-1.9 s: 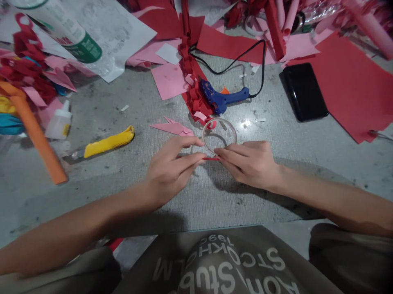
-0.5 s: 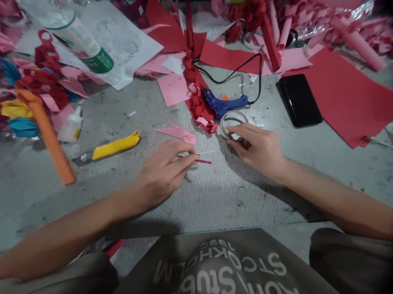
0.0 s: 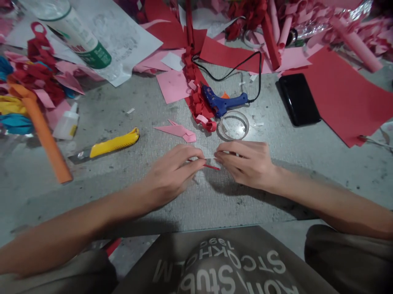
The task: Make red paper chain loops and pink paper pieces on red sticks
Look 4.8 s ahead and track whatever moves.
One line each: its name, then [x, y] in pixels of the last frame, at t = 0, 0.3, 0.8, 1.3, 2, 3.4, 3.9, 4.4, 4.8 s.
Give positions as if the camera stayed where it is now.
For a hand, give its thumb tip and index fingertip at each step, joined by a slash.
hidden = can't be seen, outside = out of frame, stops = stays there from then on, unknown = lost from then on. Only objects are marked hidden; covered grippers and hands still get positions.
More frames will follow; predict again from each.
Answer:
thin red paper stick: [209, 166] [207, 166] [207, 164] [205, 163] [201, 163] [179, 145] [184, 150] [201, 158] [205, 159]
short strip of white tape: [211, 158] [220, 140] [213, 150] [214, 144] [214, 151] [211, 128] [209, 127] [228, 122] [216, 124]
left hand: [198, 166]/[207, 166] [197, 167]/[206, 163] [199, 166]/[201, 170] [201, 166]/[206, 167] [205, 166]/[208, 171] [185, 146]/[184, 146] [189, 153]/[192, 154] [198, 162]/[201, 163] [205, 163]/[204, 168]
right hand: [223, 156]/[219, 159] [230, 140]/[228, 146] [214, 168]/[203, 151] [213, 164]/[207, 149] [216, 167]/[205, 149] [196, 169]/[209, 137] [198, 171]/[206, 137] [228, 146]/[230, 131] [208, 161]/[215, 135]

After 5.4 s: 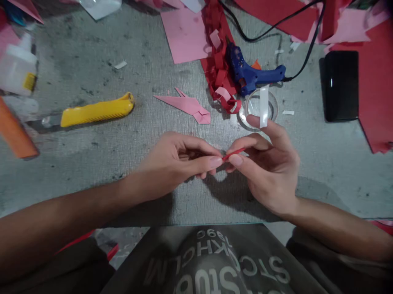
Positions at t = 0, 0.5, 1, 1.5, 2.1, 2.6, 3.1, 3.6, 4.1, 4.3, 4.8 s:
thin red paper stick: [230, 154] [228, 167] [224, 171] [216, 166] [185, 132] [186, 121] [189, 122] [192, 120] [194, 120] [194, 121] [190, 120]
short strip of white tape: [264, 107] [263, 166] [226, 155] [222, 151] [251, 128] [241, 127] [237, 136] [225, 156] [225, 157] [225, 157] [220, 154]
left hand: [225, 163]/[228, 167] [222, 173]/[221, 179] [219, 176]/[217, 186] [216, 168]/[216, 174] [225, 151]/[223, 152] [216, 146]/[214, 149] [217, 144]/[211, 149] [216, 150]/[211, 153] [215, 152]/[211, 157] [214, 153]/[211, 158] [211, 155]/[212, 160]
right hand: [232, 162]/[250, 119] [262, 166]/[262, 166] [233, 180]/[224, 169] [222, 171]/[223, 157] [226, 158]/[251, 146] [226, 159]/[240, 140] [232, 151]/[239, 148] [219, 165]/[224, 168] [218, 160]/[227, 164] [217, 159]/[227, 163] [209, 167]/[228, 160]

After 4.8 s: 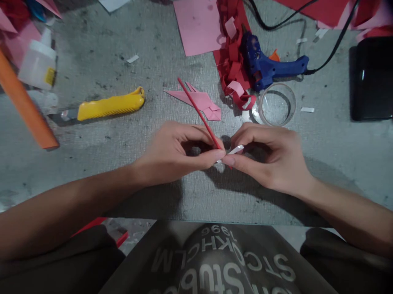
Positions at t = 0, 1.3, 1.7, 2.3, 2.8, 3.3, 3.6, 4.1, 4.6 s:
thin red paper stick: [201, 116] [194, 113] [194, 117] [191, 122] [205, 110] [213, 112] [213, 112] [230, 91] [207, 112]
short strip of white tape: [231, 153] [227, 138] [226, 147] [228, 149] [216, 159] [222, 162] [219, 162] [223, 147] [222, 144]
left hand: [222, 153]/[223, 158] [223, 141]/[219, 144] [225, 145]/[222, 150] [224, 147]/[221, 152] [227, 145]/[221, 153] [228, 145]/[220, 151] [225, 143]/[221, 150] [223, 152]/[223, 152] [219, 147]/[223, 152]
right hand: [220, 166]/[240, 159] [227, 158]/[234, 161] [228, 155]/[229, 157] [228, 153]/[227, 158] [227, 154]/[227, 162] [225, 155]/[222, 166] [223, 157]/[221, 161] [230, 143]/[230, 147] [225, 149]/[222, 146]

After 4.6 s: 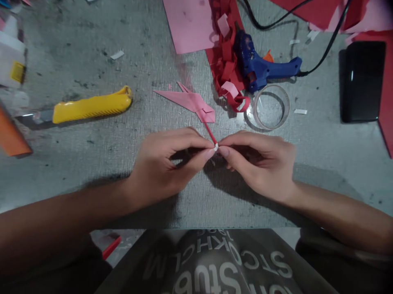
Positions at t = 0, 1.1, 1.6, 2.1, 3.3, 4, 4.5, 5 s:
thin red paper stick: [200, 114] [194, 105] [197, 100] [197, 95] [199, 104] [206, 91] [199, 95] [234, 98]
right hand: [219, 153]/[216, 151] [217, 151]/[216, 155] [214, 154]/[220, 155] [217, 154]/[218, 153] [213, 160]/[219, 158] [219, 157]/[219, 156] [222, 156]/[214, 160] [223, 155]/[215, 159]

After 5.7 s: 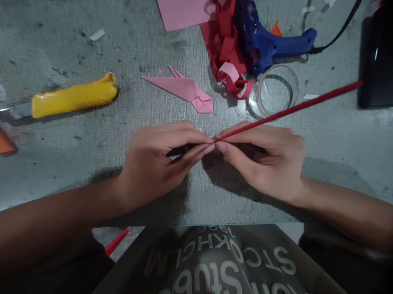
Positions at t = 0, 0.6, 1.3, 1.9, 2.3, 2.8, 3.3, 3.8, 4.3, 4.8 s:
thin red paper stick: [287, 111] [292, 103] [294, 94] [294, 105] [296, 95] [296, 106] [297, 96] [299, 100] [232, 78] [233, 77]
right hand: [219, 146]/[214, 149] [220, 146]/[213, 150] [223, 143]/[214, 156] [222, 141]/[213, 154] [220, 142]/[213, 151] [221, 142]/[217, 155] [221, 141]/[214, 151] [225, 140]/[216, 151] [222, 141]/[217, 150] [221, 144]/[217, 147]

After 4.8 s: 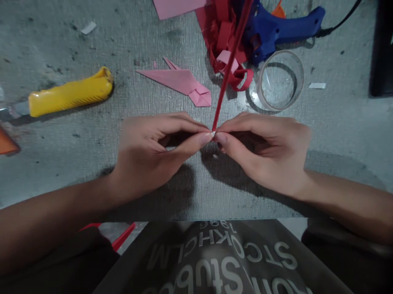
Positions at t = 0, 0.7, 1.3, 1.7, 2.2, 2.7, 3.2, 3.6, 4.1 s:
thin red paper stick: [230, 65] [244, 71] [245, 72] [245, 73] [238, 73] [221, 77] [201, 79] [197, 89] [201, 86]
right hand: [220, 139]/[215, 142] [221, 141]/[210, 153] [222, 139]/[210, 150] [222, 140]/[210, 151] [222, 139]/[212, 152] [221, 140]/[219, 153] [221, 138]/[225, 150] [216, 142]/[216, 146] [219, 137]/[218, 145]

